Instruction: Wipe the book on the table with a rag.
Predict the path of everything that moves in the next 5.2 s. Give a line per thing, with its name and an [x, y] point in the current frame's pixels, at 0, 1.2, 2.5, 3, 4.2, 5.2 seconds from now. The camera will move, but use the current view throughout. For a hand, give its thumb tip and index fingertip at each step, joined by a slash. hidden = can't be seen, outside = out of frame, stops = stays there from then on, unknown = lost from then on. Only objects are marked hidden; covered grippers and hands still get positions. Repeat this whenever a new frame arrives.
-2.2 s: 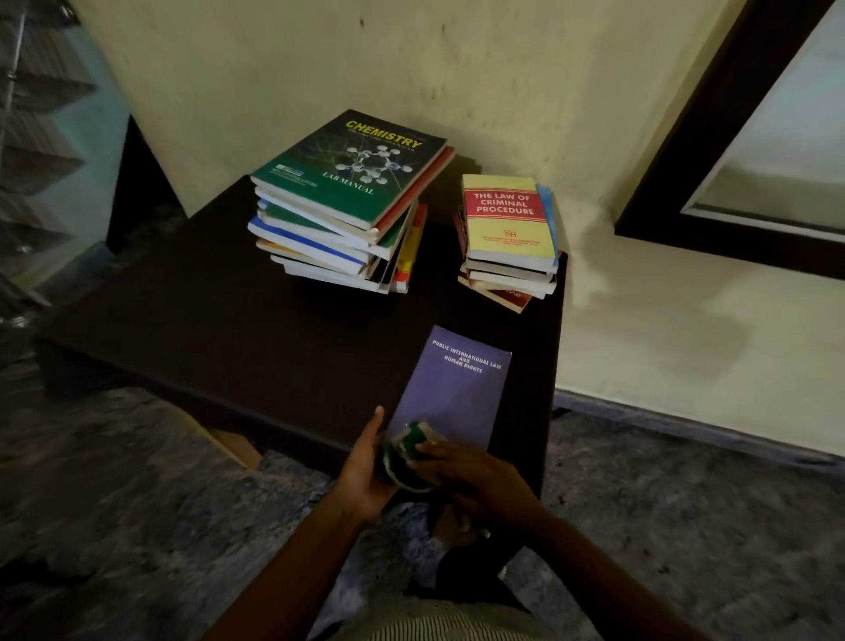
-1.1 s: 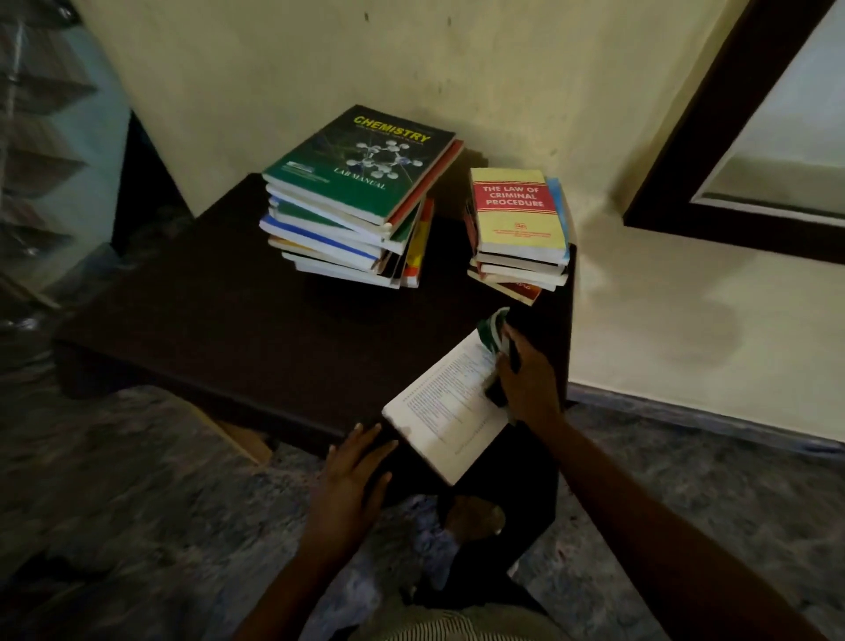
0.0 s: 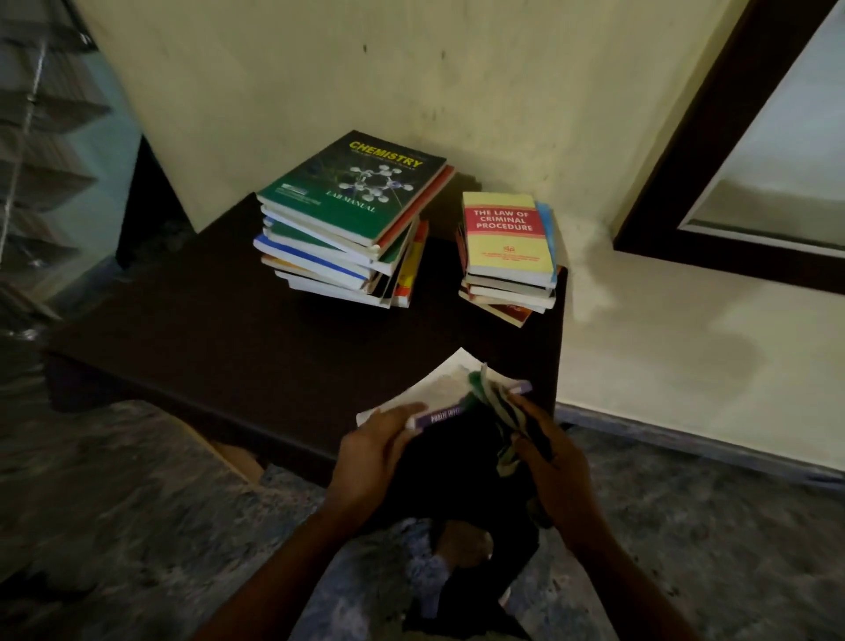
green and white rag: [504, 416] [561, 380] [536, 348] [449, 357] [560, 361] [551, 437]
purple law book: [440, 397] [319, 393] stops
yellow and red Criminal Procedure book: [506, 235] [506, 235] [510, 415] [510, 419] [488, 419] [511, 408]
left hand: [414, 419]/[424, 402] [457, 330]/[468, 338] [484, 451]/[484, 443] [468, 486]/[478, 469] [530, 484]/[516, 438] [535, 467]/[494, 444]
right hand: [514, 433]/[520, 393] [570, 388]/[567, 348] [549, 351]/[527, 332] [470, 382]/[441, 363] [559, 361]/[550, 337] [570, 434]/[546, 422]

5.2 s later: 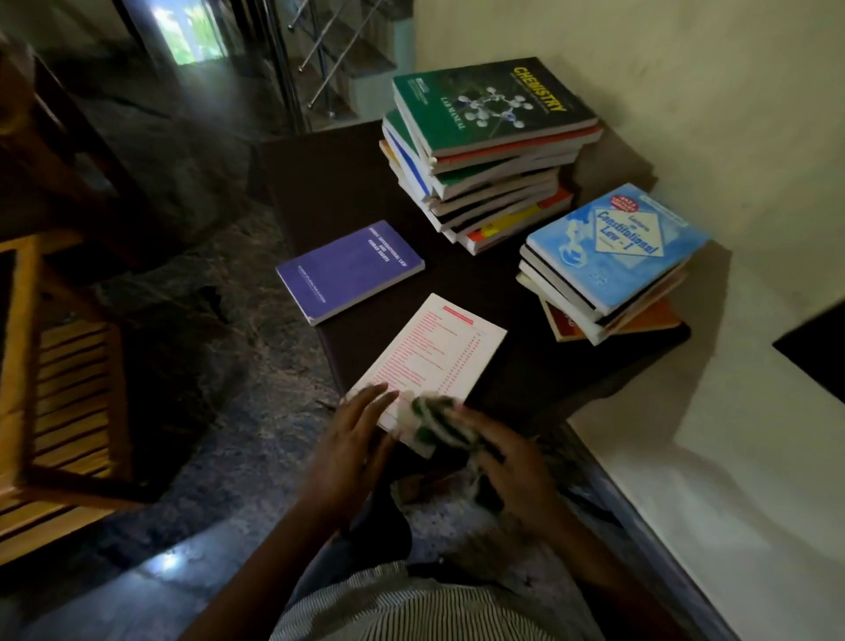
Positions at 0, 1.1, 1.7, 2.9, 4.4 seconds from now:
green and white rag: [446, 427] [487, 364] [399, 264] [610, 338] [391, 371]
yellow and red Criminal Procedure book: [428, 370] [423, 348] [349, 250] [343, 264] [343, 264]
light blue Constitutional Law book: [617, 246] [617, 246] [617, 246] [617, 238] [447, 368]
left hand: [400, 428]/[395, 387] [403, 383]/[404, 366] [264, 252]/[288, 260] [563, 221]/[530, 255] [342, 380]/[387, 390]
right hand: [471, 444]/[450, 410] [499, 373]/[486, 334] [409, 268]/[386, 227] [624, 354]/[626, 310] [399, 426]/[373, 392]

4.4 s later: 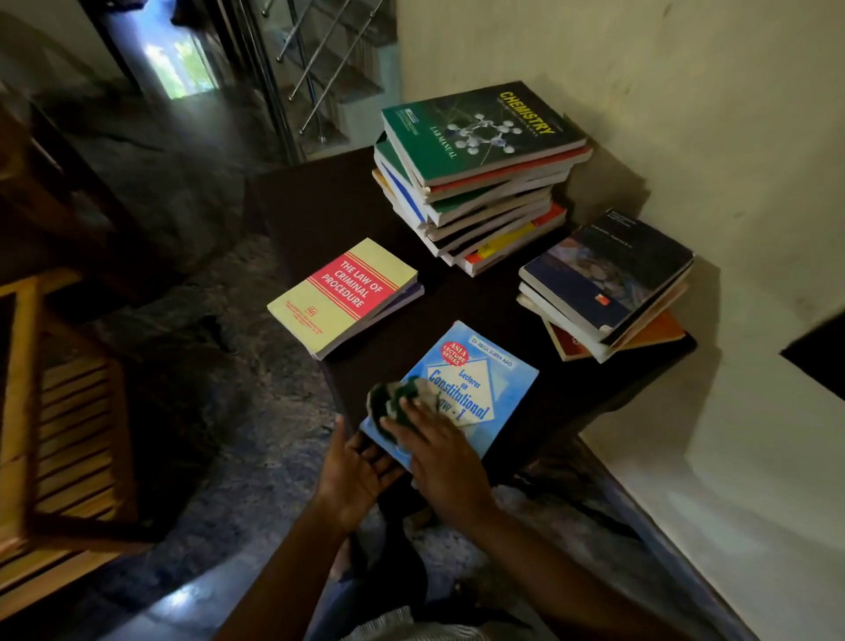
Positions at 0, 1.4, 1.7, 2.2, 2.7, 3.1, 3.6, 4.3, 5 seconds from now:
green and white rag: [396, 403] [440, 342] [354, 455] [529, 464] [510, 436] [502, 449] [485, 429] [387, 295] [432, 331]
light blue Constitutional Law book: [453, 397] [429, 404] [429, 404] [433, 401] [430, 393] [422, 390] [412, 375] [331, 307] [336, 289]
left hand: [347, 414]/[393, 422] [349, 491]/[348, 442] [337, 471]/[326, 426] [435, 486]/[417, 437] [392, 476]/[417, 459] [383, 463]/[396, 414] [360, 412]/[380, 384] [267, 308]/[272, 309] [330, 314]/[353, 315]
right hand: [407, 460]/[379, 425] [442, 390]/[428, 351] [380, 499]/[345, 478] [539, 462]/[533, 423] [520, 440]/[507, 403] [510, 449]/[496, 412] [497, 426]/[481, 391] [396, 299]/[371, 262] [442, 331]/[427, 295]

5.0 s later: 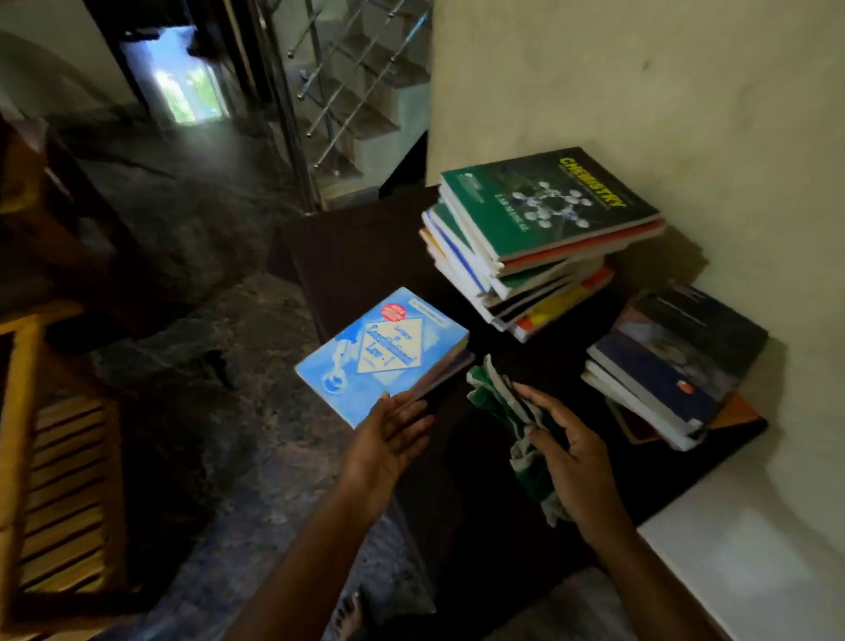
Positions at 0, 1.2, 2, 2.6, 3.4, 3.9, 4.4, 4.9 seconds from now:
green and white rag: [515, 430] [648, 462] [442, 519] [641, 502] [484, 454] [579, 567] [608, 555] [533, 416]
dark navy book with picture cover: [679, 354] [531, 473] [514, 500] [557, 430] [498, 503] [498, 493] [498, 471] [410, 364]
left hand: [390, 397]/[415, 398] [473, 477]/[474, 464] [407, 520]/[454, 530] [506, 496]/[524, 462] [431, 606]/[419, 548] [518, 619]/[484, 546] [498, 543]/[479, 509] [315, 375]/[340, 384]
right hand: [522, 427]/[512, 390] [652, 467]/[651, 431] [459, 598]/[420, 561] [643, 494]/[674, 464] [500, 512]/[472, 463] [593, 577]/[580, 521] [616, 554]/[605, 502] [537, 414]/[524, 371]

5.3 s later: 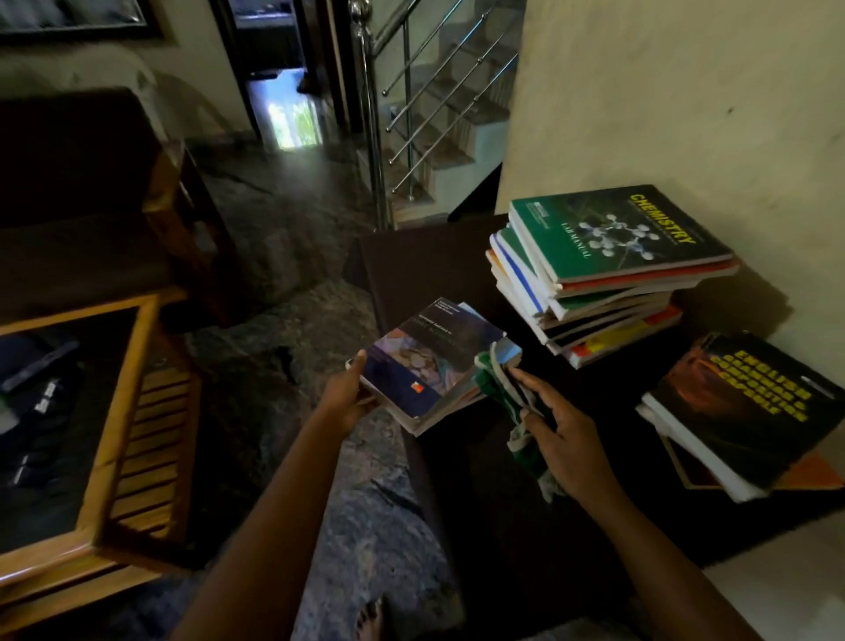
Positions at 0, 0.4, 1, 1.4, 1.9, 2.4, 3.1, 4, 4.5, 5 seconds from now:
green and white rag: [515, 410] [551, 441] [799, 554] [792, 571] [596, 499] [514, 476] [692, 533] [538, 437] [586, 572] [665, 607]
black English Grammar & Composition book: [746, 410] [746, 410] [742, 402] [703, 409] [541, 529] [551, 528] [614, 409] [529, 504] [535, 494] [531, 491]
left hand: [366, 358]/[379, 370] [428, 427]/[448, 428] [682, 400]/[655, 402] [629, 413]/[620, 407] [471, 525]/[487, 530] [448, 521]/[477, 540] [565, 469]/[566, 433] [456, 565]/[447, 524] [540, 579]/[513, 519] [561, 607]/[539, 544]
right hand: [518, 408]/[508, 369] [562, 443]/[555, 401] [807, 567]/[829, 524] [782, 559]/[811, 516] [603, 504]/[584, 458] [526, 534]/[503, 482] [694, 524]/[722, 490] [551, 485]/[522, 447] [604, 601]/[593, 544] [666, 598]/[669, 554]

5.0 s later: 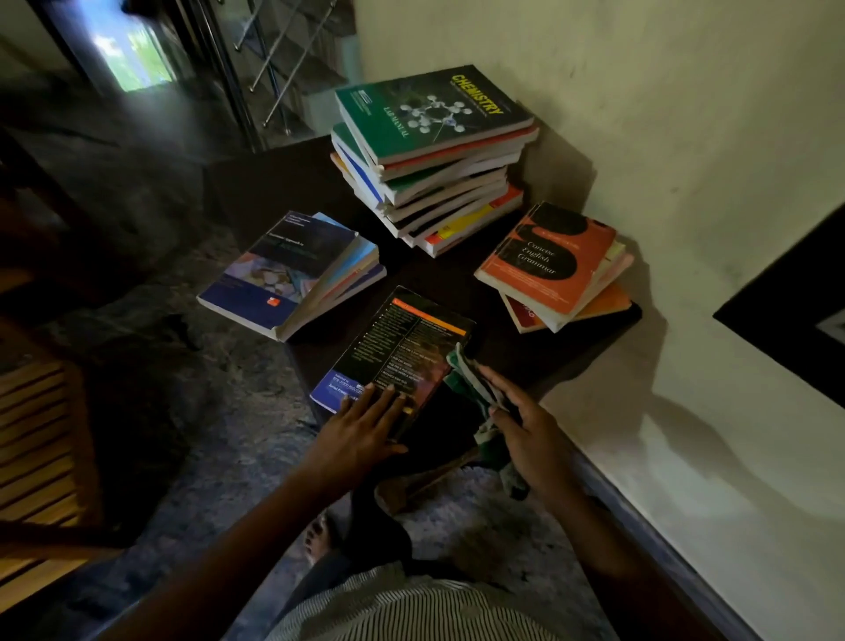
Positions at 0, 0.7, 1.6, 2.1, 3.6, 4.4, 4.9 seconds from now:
green and white rag: [481, 407] [373, 270] [380, 302] [582, 340] [363, 412] [510, 380] [435, 312]
black English Grammar & Composition book: [393, 362] [286, 278] [270, 268] stops
orange Concise English Grammar book: [548, 258] [548, 258] [548, 258] [540, 258] [429, 371] [413, 372] [415, 384]
left hand: [409, 434]/[398, 398] [197, 300]/[219, 290] [289, 318]/[308, 312] [503, 259]/[503, 275] [342, 393]/[375, 398] [405, 454]/[417, 419] [354, 441]/[349, 407]
right hand: [485, 403]/[478, 366] [380, 271]/[357, 227] [396, 302]/[378, 260] [585, 336]/[590, 294] [399, 434]/[360, 408] [518, 377]/[516, 338] [431, 347]/[424, 308]

